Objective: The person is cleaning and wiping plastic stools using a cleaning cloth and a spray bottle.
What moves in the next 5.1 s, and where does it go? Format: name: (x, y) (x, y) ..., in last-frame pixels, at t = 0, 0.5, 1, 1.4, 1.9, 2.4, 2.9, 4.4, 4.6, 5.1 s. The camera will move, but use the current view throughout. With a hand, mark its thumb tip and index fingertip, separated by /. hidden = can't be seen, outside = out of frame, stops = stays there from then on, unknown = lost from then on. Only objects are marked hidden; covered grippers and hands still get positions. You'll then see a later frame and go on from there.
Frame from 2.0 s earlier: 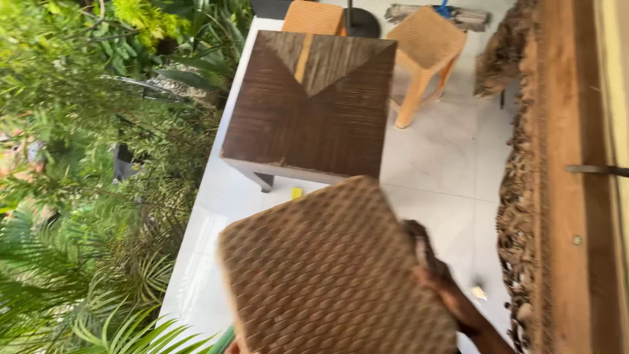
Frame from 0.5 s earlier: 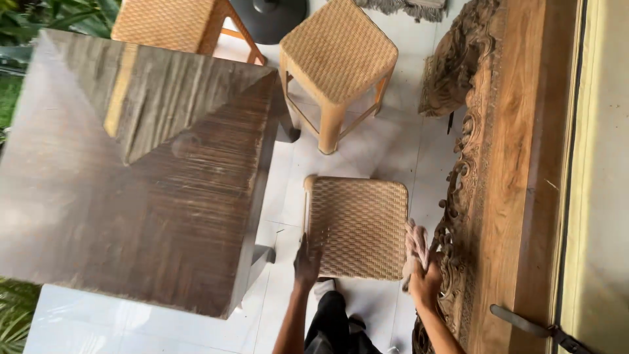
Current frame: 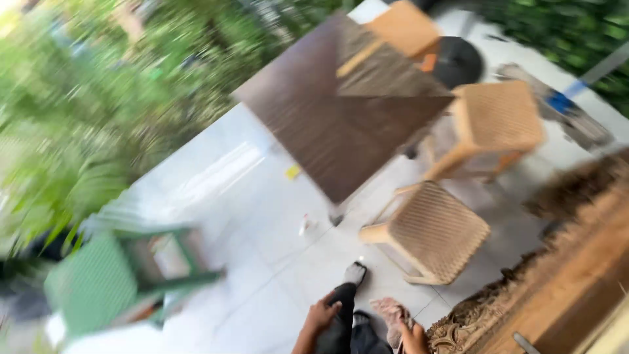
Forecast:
green woven plastic stool: (108, 285) (108, 285) (108, 285) (155, 266) (138, 274) (140, 267) (138, 269) (55, 278) (67, 285) (98, 295)
beige woven plastic stool: hidden hidden hidden hidden hidden hidden hidden (91, 273) (96, 275) (116, 271)
pink checked cleaning cloth: (391, 317) (361, 341) (282, 303) (234, 281) (220, 281) (230, 268) (221, 266) (118, 242) (118, 243) (129, 256)
left hand: (338, 307)/(332, 294) (221, 336)/(223, 336) (155, 290)/(164, 288) (145, 275)/(152, 273) (151, 275)/(166, 284) (156, 271)/(172, 280) (154, 282)/(172, 292) (160, 274)/(160, 278) (153, 282)/(163, 277) (156, 256)/(183, 260)
right hand: (399, 322)/(399, 318) (361, 322)/(367, 331) (267, 270)/(283, 277) (216, 258)/(237, 252) (197, 254)/(222, 257) (208, 244)/(231, 247) (196, 245)/(225, 247) (123, 286)/(122, 275) (124, 297)/(133, 280) (134, 306)/(142, 289)

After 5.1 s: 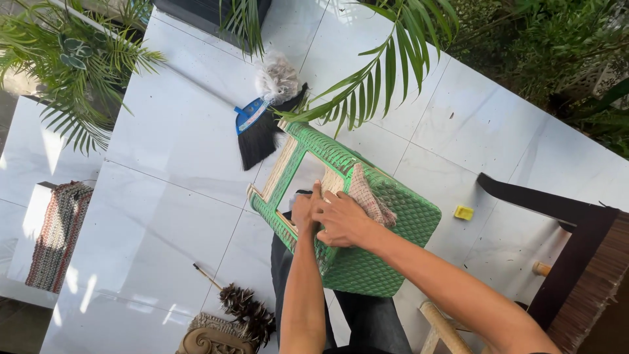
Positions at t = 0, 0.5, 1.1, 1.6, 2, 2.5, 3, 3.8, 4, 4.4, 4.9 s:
green woven plastic stool: (371, 231) (371, 233) (372, 234) (383, 280) (423, 341) outside (483, 321) (442, 246) (449, 245) (447, 238) (460, 249)
beige woven plastic stool: (329, 184) (329, 182) (316, 176) (279, 173) stops
pink checked cleaning cloth: (370, 200) (361, 199) (351, 200) (376, 257) outside outside outside (510, 246) (499, 248) (475, 287) (461, 286)
left hand: (319, 182)/(317, 200) (320, 181)/(318, 203) (305, 177)/(302, 182) (276, 260)/(266, 245) outside outside (474, 332)/(457, 284) (438, 227)/(422, 201) (432, 232)/(421, 205) (430, 236)/(418, 209) (441, 260)/(435, 232)
right hand: (323, 234)/(324, 218) (315, 230)/(319, 211) (303, 233)/(317, 227) (314, 288)/(334, 276) outside outside (525, 347)/(533, 292) (475, 218)/(488, 217) (479, 227)/(494, 229) (445, 269)/(475, 266) (500, 300)/(483, 298)

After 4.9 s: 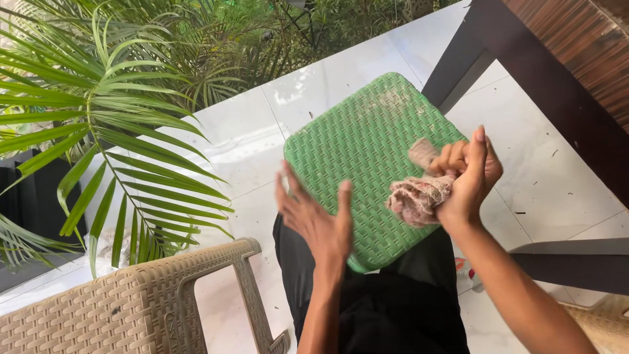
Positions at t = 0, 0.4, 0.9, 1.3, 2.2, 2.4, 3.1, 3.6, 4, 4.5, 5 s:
green woven plastic stool: (374, 167) (374, 167) (374, 167) (374, 167) (374, 167) (374, 167) (374, 167) (374, 167) (374, 167) (385, 153) (392, 167)
pink checked cleaning cloth: (421, 192) (378, 266) (344, 221) (301, 243) (392, 197) (368, 197) (283, 214) (449, 284) (492, 287) (570, 270) (575, 154)
clear spray bottle with white and red nozzle: (465, 270) (465, 270) (477, 283) (496, 266) (492, 258) (498, 258) (503, 293) stops
left hand: (354, 192)/(302, 173) (335, 231)/(346, 232) (329, 235)/(316, 214) (293, 258)/(279, 240) (388, 208)/(354, 172) (353, 212)/(319, 181) (252, 250)/(261, 215) (410, 256)/(415, 245) (489, 304)/(461, 241) (321, 108)/(312, 107) (314, 138)/(307, 138)
right hand: (467, 139)/(465, 170) (532, 253)/(557, 259) (458, 281)/(492, 280) (473, 251)/(488, 243) (440, 209)/(440, 215) (454, 212)/(451, 206) (489, 277)/(512, 279) (479, 312)/(466, 304) (538, 314)/(489, 266) (574, 274)/(594, 248) (559, 172)/(596, 157)

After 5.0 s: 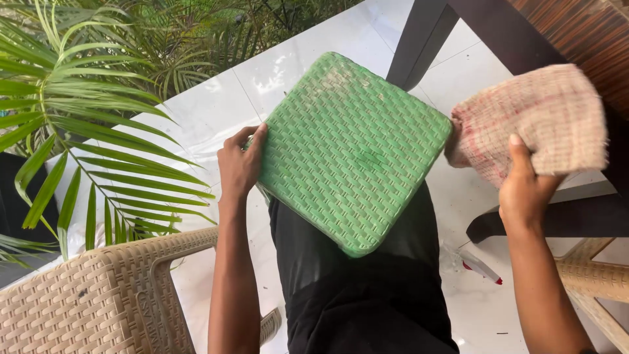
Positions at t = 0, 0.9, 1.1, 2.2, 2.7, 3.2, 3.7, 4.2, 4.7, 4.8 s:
green woven plastic stool: (352, 152) (337, 161) (337, 161) (337, 161) (337, 161) (347, 157) (349, 159) (348, 159) (342, 164) (346, 169)
pink checked cleaning cloth: (529, 123) (456, 143) (455, 141) (438, 114) (396, 155) (330, 212) (345, 178) (302, 197) (305, 171) (330, 143)
left hand: (263, 127)/(260, 129) (321, 150)/(311, 117) (320, 144)/(309, 117) (395, 225)/(389, 183) (281, 156)/(277, 139) (265, 159)/(265, 135) (253, 152)/(266, 138) (219, 148)/(267, 140) (214, 150)/(234, 138) (244, 154)/(251, 141)
right hand: (514, 142)/(550, 124) (457, 145)/(454, 152) (456, 145)/(455, 149) (453, 107)/(438, 95) (373, 186)/(371, 148) (307, 248)/(294, 194) (304, 202)/(303, 153) (269, 212)/(252, 168) (269, 175)/(260, 136) (289, 145)/(281, 109)

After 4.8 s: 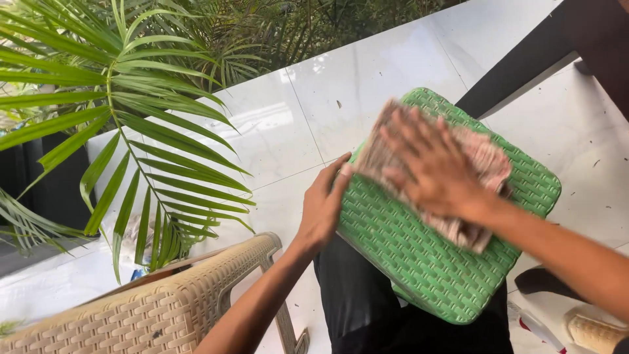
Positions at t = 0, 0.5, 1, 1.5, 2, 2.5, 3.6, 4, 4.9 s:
green woven plastic stool: (442, 205) (437, 207) (435, 214) (443, 216) (439, 207) (438, 207) (440, 207) (432, 214) (436, 211)
pink checked cleaning cloth: (437, 175) (450, 134) (431, 126) (437, 131) (467, 150) (458, 156) (491, 157) (476, 164) (475, 157)
left hand: (340, 171)/(336, 151) (366, 183)/(348, 156) (366, 185)/(349, 156) (372, 190)/(354, 162) (369, 186)/(350, 157) (367, 185)/(351, 158) (372, 185)/(356, 158) (402, 152)/(362, 151) (401, 150)/(362, 151)
right hand: (386, 167)/(382, 124) (400, 133)/(397, 92) (366, 120)/(383, 107) (369, 112)/(391, 118) (407, 155)/(409, 110) (399, 155)/(409, 122) (449, 97)/(464, 113) (442, 113)/(436, 96) (436, 101)/(435, 96)

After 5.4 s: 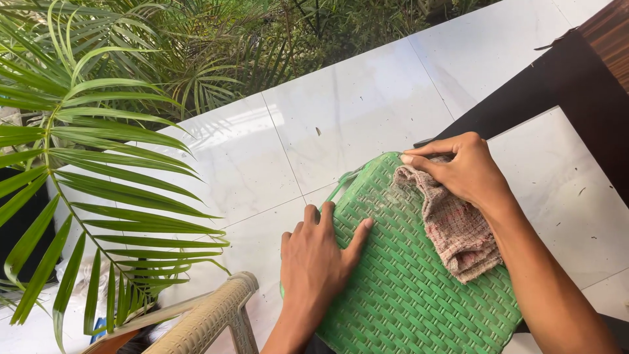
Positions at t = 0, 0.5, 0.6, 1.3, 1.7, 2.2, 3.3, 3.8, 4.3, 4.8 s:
green woven plastic stool: (413, 265) (408, 265) (405, 265) (403, 270) (404, 269) (413, 300) (429, 297) (439, 287) (427, 281) (426, 277)
pink checked cleaning cloth: (457, 224) (455, 228) (455, 228) (454, 225) (453, 222) (455, 217) (460, 240) (407, 316) outside outside
left hand: (369, 224)/(329, 213) (367, 226)/(327, 209) (367, 225)/(327, 209) (366, 227)/(326, 216) (366, 225)/(327, 219) (372, 228)/(330, 218) (317, 204)/(323, 211) (253, 205)/(300, 196) (256, 200)/(305, 198) (292, 196)/(310, 201)
right hand: (407, 160)/(407, 152) (410, 169)/(407, 157) (408, 168)/(407, 157) (407, 158)/(408, 160) (404, 174)/(402, 158) (423, 142)/(430, 150) (397, 243)/(388, 195) (340, 340)/(319, 282) outside/(333, 343) outside/(339, 324)

